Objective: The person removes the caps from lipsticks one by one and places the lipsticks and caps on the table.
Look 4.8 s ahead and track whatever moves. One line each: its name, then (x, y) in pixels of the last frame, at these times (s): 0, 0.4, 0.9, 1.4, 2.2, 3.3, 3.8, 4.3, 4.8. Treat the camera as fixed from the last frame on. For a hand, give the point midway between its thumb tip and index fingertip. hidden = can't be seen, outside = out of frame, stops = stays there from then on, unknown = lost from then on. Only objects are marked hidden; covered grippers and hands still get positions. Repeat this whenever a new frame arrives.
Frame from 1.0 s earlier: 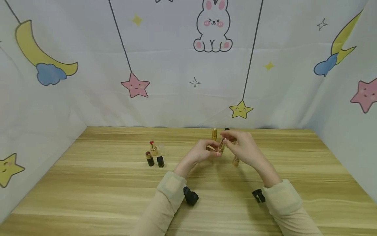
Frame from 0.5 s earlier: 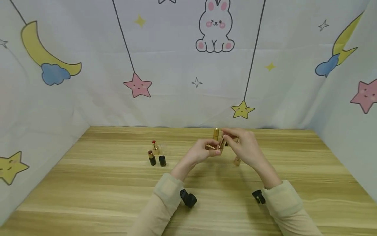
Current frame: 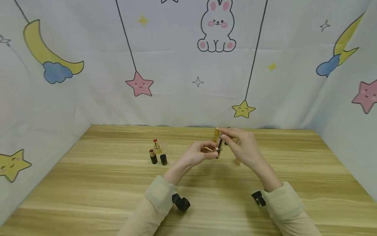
gold lipstick with red tip: (219, 147) (213, 154) (205, 161) (189, 167) (163, 166) (145, 167) stops
clear lipstick cap: (220, 142) (217, 143) (211, 146) (204, 148) (187, 166) (162, 168) stops
left hand: (215, 150) (211, 157) (202, 164) (188, 172) (166, 171) (148, 170) stops
right hand: (215, 133) (212, 137) (206, 140) (201, 141) (180, 160) (156, 166) stops

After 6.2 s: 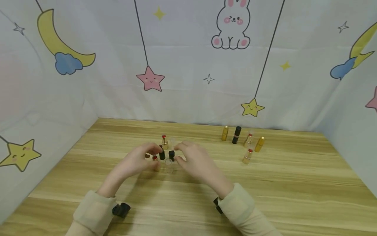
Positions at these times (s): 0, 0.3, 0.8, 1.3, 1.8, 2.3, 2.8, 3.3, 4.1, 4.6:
left hand: (159, 156) (162, 152) (173, 148) (186, 149) (201, 151) (214, 147) (228, 147) (239, 149) (246, 155) (246, 157)
right hand: (171, 153) (176, 153) (188, 150) (202, 149) (213, 147) (227, 142) (241, 143) (245, 144) stops

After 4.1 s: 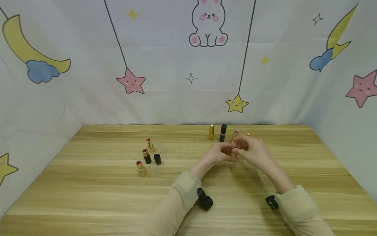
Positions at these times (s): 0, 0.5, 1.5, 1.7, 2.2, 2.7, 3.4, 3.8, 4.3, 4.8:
gold lipstick with red tip: (233, 154) (233, 154) (232, 152) (231, 152) (224, 154) (214, 159) (195, 170) (181, 177) (163, 184) (150, 184)
clear lipstick cap: (235, 150) (235, 150) (234, 148) (233, 146) (229, 146) (223, 148) (216, 159) (204, 167) (191, 176) (175, 179)
left hand: (232, 153) (232, 155) (231, 154) (229, 154) (221, 156) (211, 162) (192, 175) (179, 181) (162, 187) (150, 188)
right hand: (229, 145) (230, 144) (230, 142) (229, 142) (224, 141) (219, 145) (209, 154) (196, 165) (184, 173) (168, 176)

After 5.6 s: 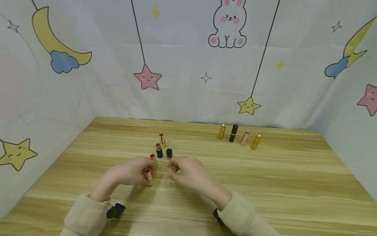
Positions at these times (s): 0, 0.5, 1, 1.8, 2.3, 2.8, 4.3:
clear lipstick cap: (171, 174) (164, 176) stops
left hand: (149, 179) (143, 177) (142, 178) (149, 177) (151, 168) (175, 144) (215, 128)
right hand: (165, 170) (159, 174) (159, 176) (158, 174) (169, 166) (195, 151) (224, 123)

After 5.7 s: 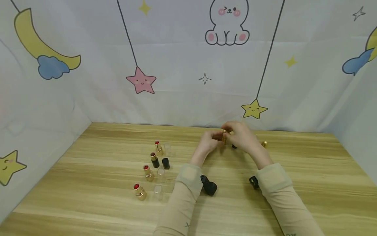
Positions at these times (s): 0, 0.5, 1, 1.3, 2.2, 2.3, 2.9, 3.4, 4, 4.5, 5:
gold bullet-shaped lipstick base: (224, 140) (223, 140) (222, 139) (222, 139) (221, 139) (221, 139) (220, 142) (213, 145) (204, 147) (195, 149) (192, 151)
gold bullet-shaped cap: (224, 134) (224, 134) (224, 133) (223, 132) (223, 132) (222, 131) (223, 133) (224, 136) (220, 140) (211, 147) (205, 148)
left hand: (221, 137) (222, 139) (221, 137) (220, 137) (219, 138) (219, 139) (217, 142) (212, 145) (204, 146) (195, 148) (190, 150)
right hand: (218, 131) (218, 132) (217, 130) (217, 130) (217, 129) (217, 128) (217, 128) (218, 131) (215, 136) (206, 143) (200, 145)

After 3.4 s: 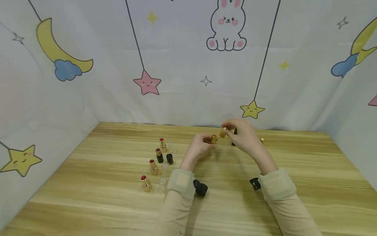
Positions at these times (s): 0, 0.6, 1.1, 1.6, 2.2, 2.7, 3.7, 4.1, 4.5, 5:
gold bullet-shaped lipstick base: (214, 140) (205, 141) (198, 142) (195, 143) (196, 144) (194, 142) (194, 142) (196, 147) stops
gold bullet-shaped cap: (223, 132) (220, 137) (212, 143) (206, 145) (206, 148) stops
left hand: (213, 142) (205, 143) (196, 145) (193, 147) (191, 147) (192, 148) (195, 143) (197, 139) (199, 134) (203, 131)
right hand: (218, 129) (215, 133) (207, 140) (201, 142) (202, 146) (200, 148) (199, 141) (200, 136) (201, 133) (212, 128)

